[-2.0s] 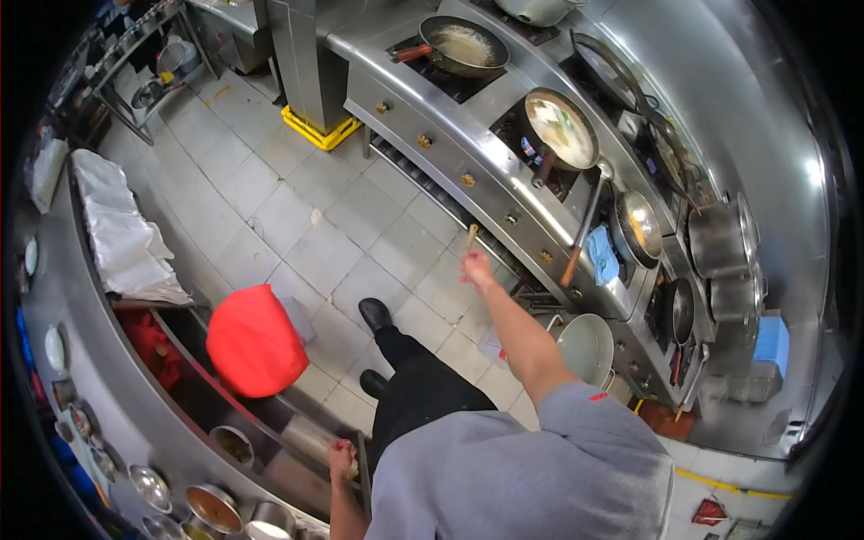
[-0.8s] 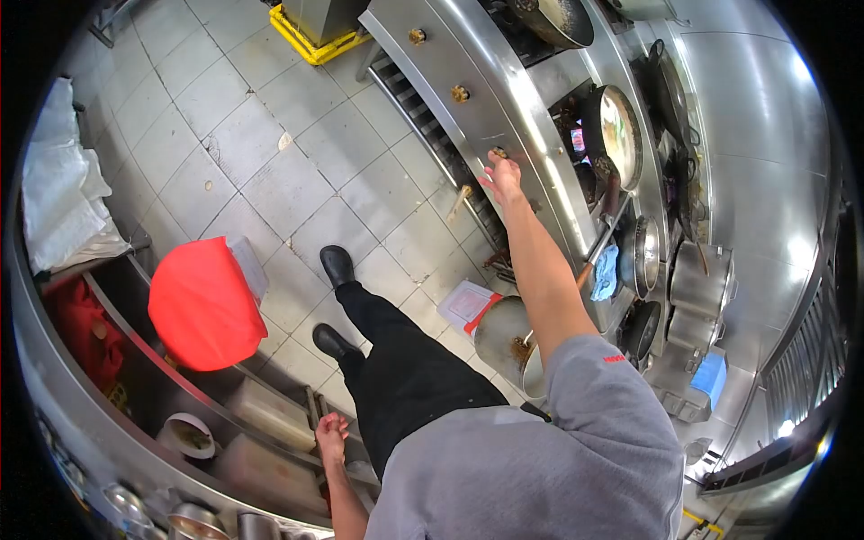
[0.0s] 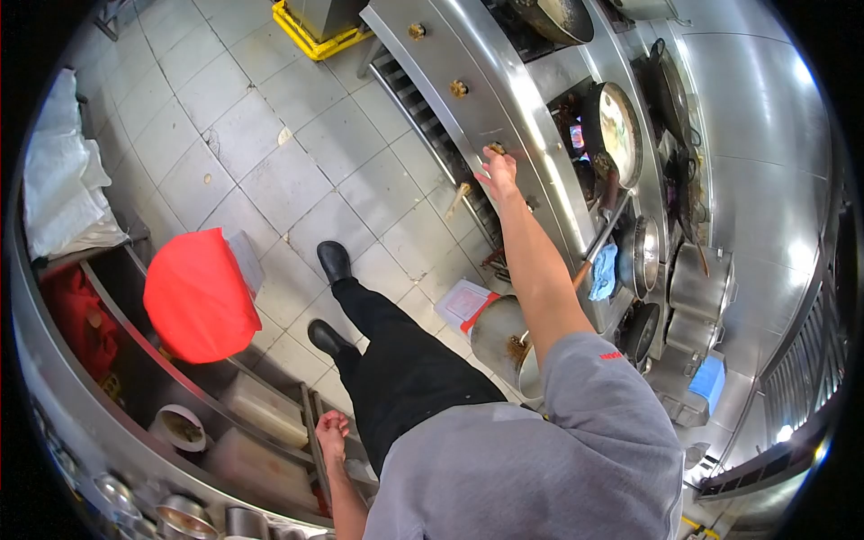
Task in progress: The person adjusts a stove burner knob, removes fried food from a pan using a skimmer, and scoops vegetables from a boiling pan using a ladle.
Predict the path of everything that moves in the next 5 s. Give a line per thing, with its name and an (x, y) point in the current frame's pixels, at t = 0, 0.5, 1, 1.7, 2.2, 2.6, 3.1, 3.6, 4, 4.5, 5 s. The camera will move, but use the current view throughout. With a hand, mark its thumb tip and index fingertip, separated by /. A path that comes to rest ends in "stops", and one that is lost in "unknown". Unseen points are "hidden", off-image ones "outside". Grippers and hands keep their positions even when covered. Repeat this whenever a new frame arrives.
left hand: (335, 414)/(338, 415) (339, 416)/(342, 417) (340, 415)/(342, 416) (335, 423)/(336, 421) (304, 441)/(295, 433) (308, 435)/(307, 438) (357, 440)/(354, 438) (391, 413)/(382, 410) (387, 411)/(379, 408) (395, 420)/(387, 415) (398, 419)/(390, 414)
right hand: (484, 150)/(502, 155) (481, 150)/(502, 154) (482, 152)/(502, 155) (446, 240)/(443, 232) (437, 386)/(439, 383) (462, 403)/(460, 403) (489, 382)/(486, 381) (491, 401)/(489, 404) stops

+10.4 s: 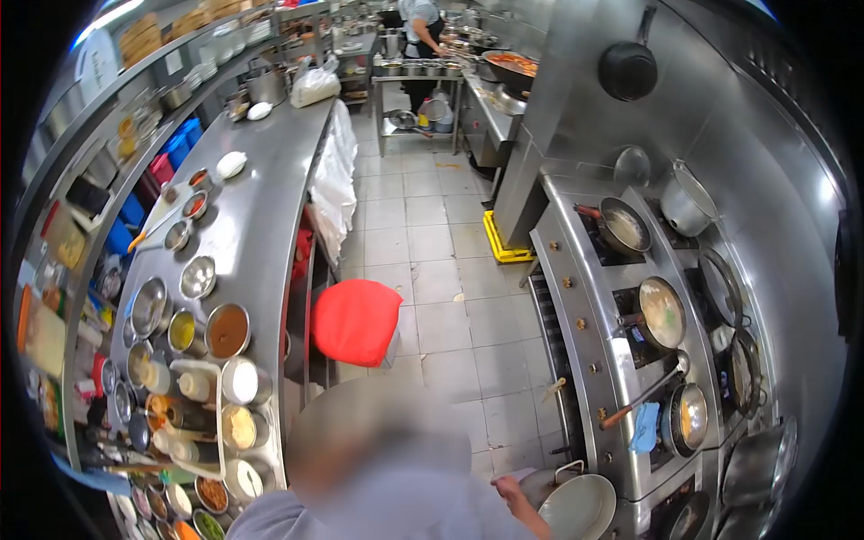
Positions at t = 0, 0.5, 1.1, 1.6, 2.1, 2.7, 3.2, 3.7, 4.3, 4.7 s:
left hand: (366, 447)/(364, 446) (363, 419)/(363, 421) (337, 412)/(337, 413) (353, 399)/(354, 399) (355, 410)/(354, 409) (370, 411)/(369, 410) (373, 394)/(373, 392) (362, 399)/(361, 396) stops
right hand: (491, 483)/(493, 487) (468, 464)/(468, 469) (456, 465)/(455, 477) (458, 472)/(454, 484) (461, 474)/(457, 485) (458, 498)/(453, 508) (455, 493)/(450, 499) (460, 483)/(457, 490) stops

